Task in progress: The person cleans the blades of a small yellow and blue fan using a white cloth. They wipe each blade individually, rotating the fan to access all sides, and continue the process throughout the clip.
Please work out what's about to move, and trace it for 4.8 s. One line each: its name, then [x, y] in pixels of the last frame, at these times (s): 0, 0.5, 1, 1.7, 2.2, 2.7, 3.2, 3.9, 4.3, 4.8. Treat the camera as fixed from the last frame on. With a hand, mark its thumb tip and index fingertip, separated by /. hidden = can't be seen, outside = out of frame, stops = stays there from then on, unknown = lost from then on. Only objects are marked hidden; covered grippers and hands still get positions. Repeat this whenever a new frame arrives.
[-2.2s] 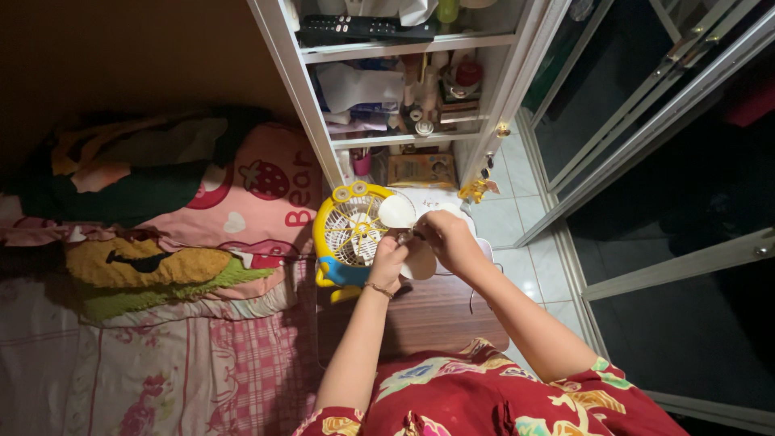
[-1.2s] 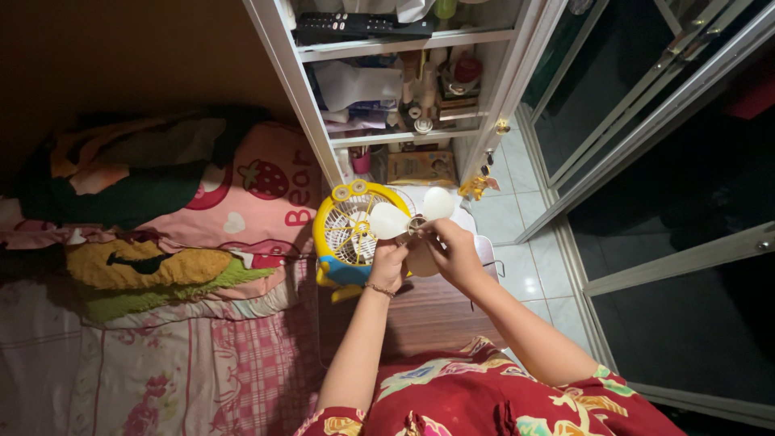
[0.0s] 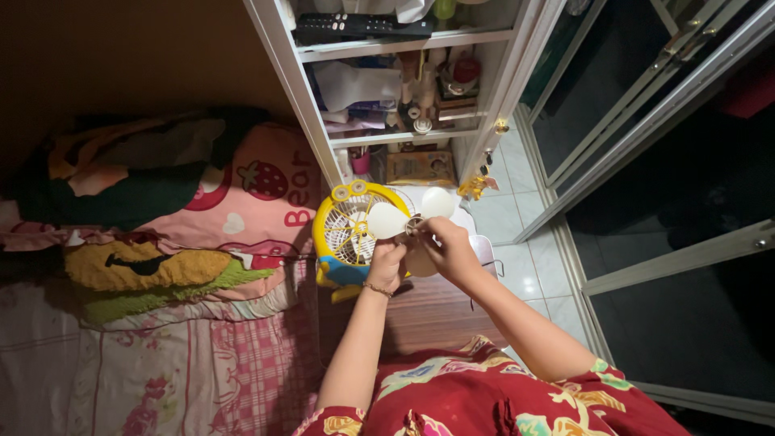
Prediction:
white three-blade fan propeller with motor: [413, 225] [414, 225] [403, 230] [386, 238] [389, 248] [382, 245] stops
crumpled white cloth: hidden hidden hidden hidden [384, 256] [361, 251] [397, 233] [403, 237] [401, 235] [394, 231]
left hand: [410, 245]/[405, 218] [416, 245]/[413, 222] [410, 251]/[406, 229] [401, 257]/[394, 237] [402, 257]/[388, 250] [372, 258]/[359, 241] [394, 243]/[395, 231] [398, 238]/[397, 231] [394, 232]/[392, 225] [392, 237]/[389, 225]

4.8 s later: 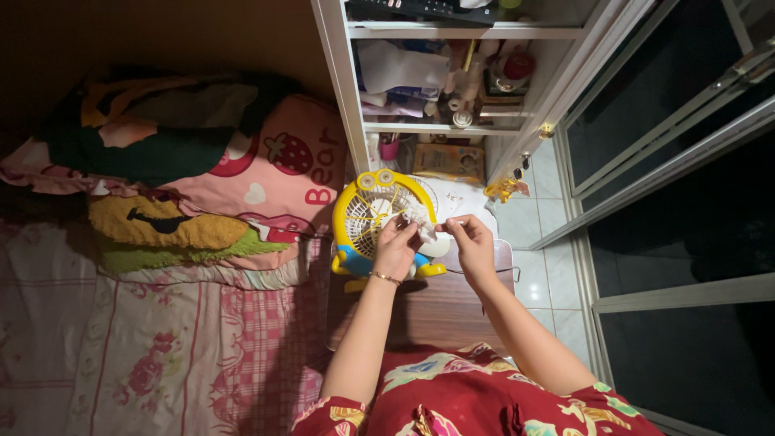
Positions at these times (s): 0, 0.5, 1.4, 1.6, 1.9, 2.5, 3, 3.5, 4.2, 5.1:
white three-blade fan propeller with motor: [421, 240] [421, 240] [421, 240] [421, 240] [421, 240] [418, 227] [431, 217] [438, 216] [441, 217] [444, 214]
crumpled white cloth: [417, 219] [423, 225] [390, 232] [378, 245] [387, 245] [392, 238] [401, 238] stops
left hand: [413, 226]/[412, 213] [410, 230]/[414, 219] [390, 229]/[390, 220] [379, 239]/[382, 235] [388, 239]/[386, 235] [397, 238]/[397, 227] [403, 238]/[404, 223] [407, 237]/[407, 225] [409, 237]/[405, 218] [407, 235]/[400, 215]
right hand: [451, 222]/[447, 225] [452, 217]/[450, 220] [447, 222]/[442, 224] [439, 227]/[440, 227] [426, 232]/[430, 233] [440, 241]/[432, 233] [431, 240]/[431, 235] [433, 235]/[433, 230] [437, 242]/[436, 237] [437, 242]/[437, 237]

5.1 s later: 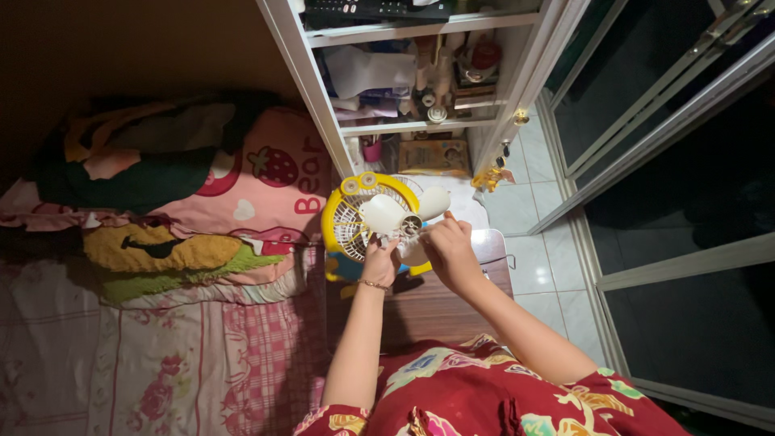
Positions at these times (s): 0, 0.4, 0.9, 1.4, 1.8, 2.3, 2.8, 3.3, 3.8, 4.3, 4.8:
thin cotton swab: hidden hidden [423, 231] [421, 232] [424, 231] [429, 223] [430, 232] [435, 232] [436, 234] [439, 232] [444, 224]
right hand: [424, 245]/[423, 240] [423, 244]/[421, 239] [429, 240]/[429, 236] [428, 243]/[425, 237] [431, 235]/[429, 232] [433, 233]/[432, 229] [434, 234]/[433, 231] [440, 228]/[440, 228] [444, 232]/[442, 232] [443, 231]/[441, 232] [447, 225]/[447, 224]

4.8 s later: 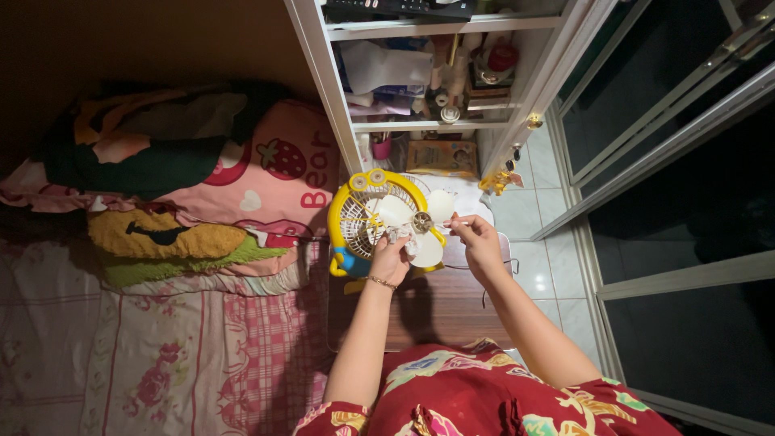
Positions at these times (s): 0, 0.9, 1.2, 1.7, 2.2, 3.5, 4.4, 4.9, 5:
crumpled white cloth: [403, 237] [385, 241] [397, 236] [420, 233] [422, 230] [416, 231] [420, 232] stops
thin cotton swab: [452, 224] [444, 222] [433, 221] [432, 222] [438, 221] [450, 224] stops
left hand: [407, 236]/[406, 223] [387, 238]/[383, 229] [401, 242]/[389, 225] [407, 229]/[405, 225] [414, 236]/[413, 221] [418, 237]/[401, 206] [420, 244]/[408, 210] [424, 246]/[412, 209] [424, 249]/[415, 211]

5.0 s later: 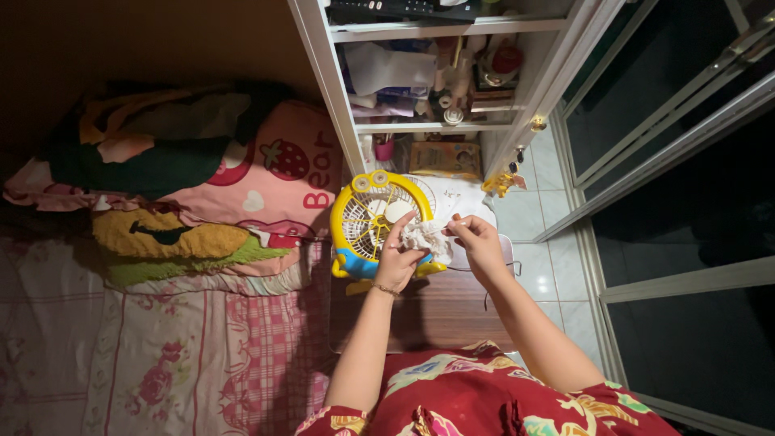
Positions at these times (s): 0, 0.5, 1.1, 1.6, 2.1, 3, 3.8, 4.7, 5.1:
white three-blade fan propeller with motor: [407, 219] [407, 219] [407, 219] [406, 241] [421, 247] [440, 243] stops
crumpled white cloth: [424, 236] [420, 240] [389, 253] hidden hidden [421, 237] stops
thin cotton swab: [447, 226] [444, 230] [444, 231] [427, 229] [436, 232] [445, 223] [441, 224] hidden hidden
left hand: [425, 251]/[416, 214] [421, 241]/[416, 229] [392, 249]/[385, 237] [417, 248]/[403, 232] [427, 252]/[417, 236] [436, 241]/[428, 227] [439, 234]/[425, 224] [439, 237]/[429, 223] [433, 236]/[428, 223]
right hand: [453, 224]/[453, 230] [449, 229]/[451, 232] [459, 226]/[460, 231] [431, 226]/[437, 226] [440, 231]/[447, 231] [444, 222]/[449, 219] [441, 221]/[448, 220] [444, 233]/[445, 226] [442, 233]/[444, 229]

